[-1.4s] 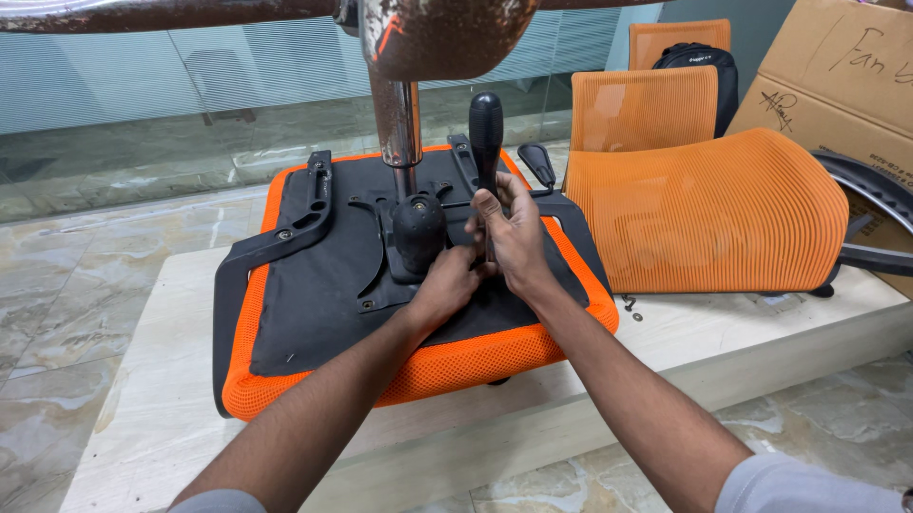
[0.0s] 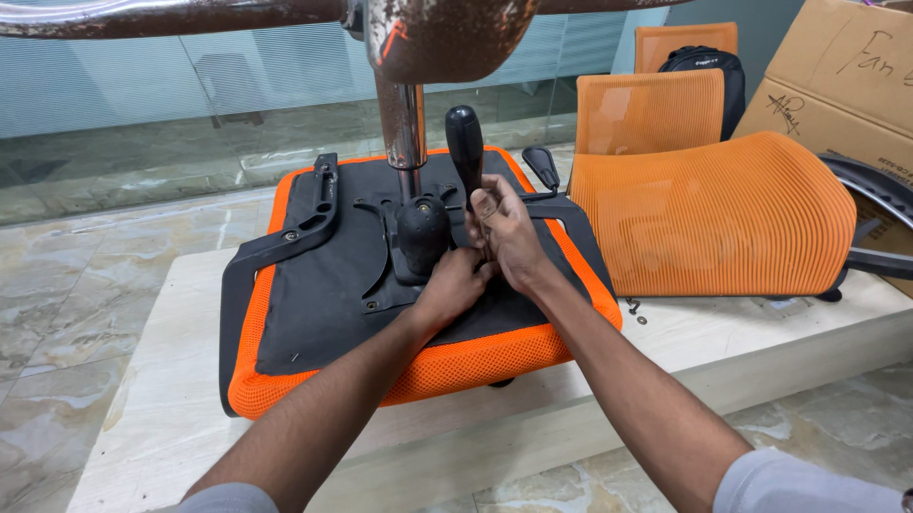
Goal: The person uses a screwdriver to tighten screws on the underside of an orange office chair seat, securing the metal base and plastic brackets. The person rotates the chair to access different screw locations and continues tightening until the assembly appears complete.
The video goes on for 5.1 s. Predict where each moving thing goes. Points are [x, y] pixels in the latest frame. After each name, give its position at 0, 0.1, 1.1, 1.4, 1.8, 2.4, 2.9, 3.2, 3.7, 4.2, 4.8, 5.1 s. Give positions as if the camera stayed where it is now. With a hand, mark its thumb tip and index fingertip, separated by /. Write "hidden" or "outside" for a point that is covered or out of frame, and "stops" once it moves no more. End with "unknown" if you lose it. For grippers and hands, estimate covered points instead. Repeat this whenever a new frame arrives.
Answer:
black-handled screwdriver: [468, 168] [471, 169] [505, 171] [494, 197] [506, 247] [525, 250] [543, 252] stops
small screw with round black cap: hidden hidden hidden hidden hidden [537, 241] [674, 241] [733, 243] [768, 269] [715, 318] [696, 316] [686, 316]
left hand: [495, 266]/[488, 267] [496, 268]/[486, 270] [503, 285]/[509, 270] [506, 269]/[491, 268] [506, 261]/[492, 260] [538, 247]/[526, 240] [661, 226]/[653, 231] [720, 238]/[717, 240] [756, 268]/[756, 270] [710, 322]/[703, 322] [731, 269]/[722, 272] [681, 212]/[675, 216]
right hand: [483, 186]/[468, 198] [481, 192]/[473, 192] [521, 179]/[504, 200] [508, 207]/[511, 222] [503, 256]/[512, 239] [544, 233]/[528, 241] [667, 246]/[662, 232] [731, 248]/[728, 240] [770, 272]/[768, 267] [721, 321]/[720, 319] [690, 289]/[688, 285] [634, 241]/[627, 240]

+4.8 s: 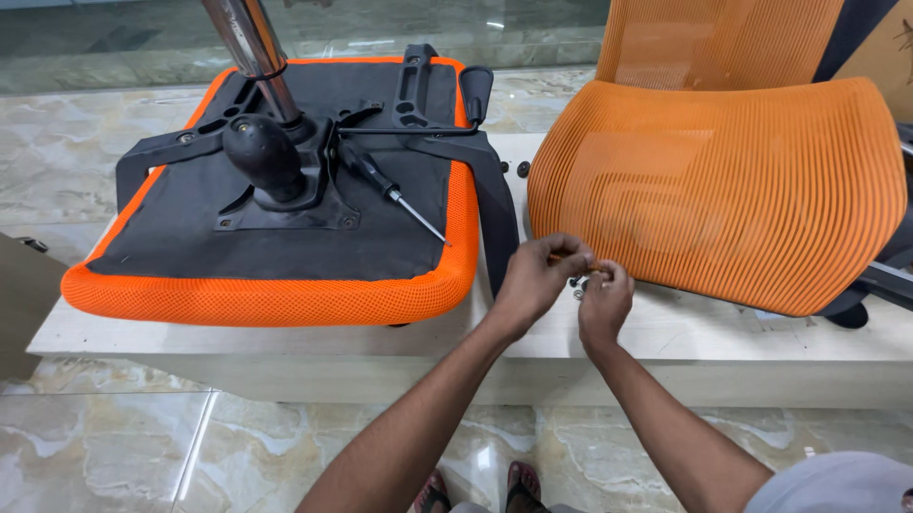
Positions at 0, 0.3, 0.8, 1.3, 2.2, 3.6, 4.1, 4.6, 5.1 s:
black-handled screwdriver: [387, 188] [387, 188] [467, 237] [538, 280] [521, 301] hidden hidden hidden hidden
metal chair base with gas cylinder and black mounting plate: [254, 46] [254, 46] [254, 46] [254, 46] [254, 46] [302, 9] outside outside [1, 97]
small screw with round black cap: [576, 305] [555, 300] [555, 300] [555, 300] [555, 300] hidden hidden hidden hidden
left hand: [585, 258]/[584, 259] [465, 160]/[477, 166] [350, 159]/[353, 148] [403, 187]/[404, 178] [326, 148]/[331, 145] [316, 169]/[303, 107] [290, 161]/[276, 106] [217, 166]/[183, 91] [197, 282]/[97, 233]
right hand: [594, 270]/[598, 265] [451, 189]/[456, 186] [384, 210]/[398, 210] [533, 313]/[535, 318] [522, 335]/[529, 329] [281, 83]/[302, 103] [246, 54]/[264, 77] [164, 26]/[188, 54] outside/[44, 195]

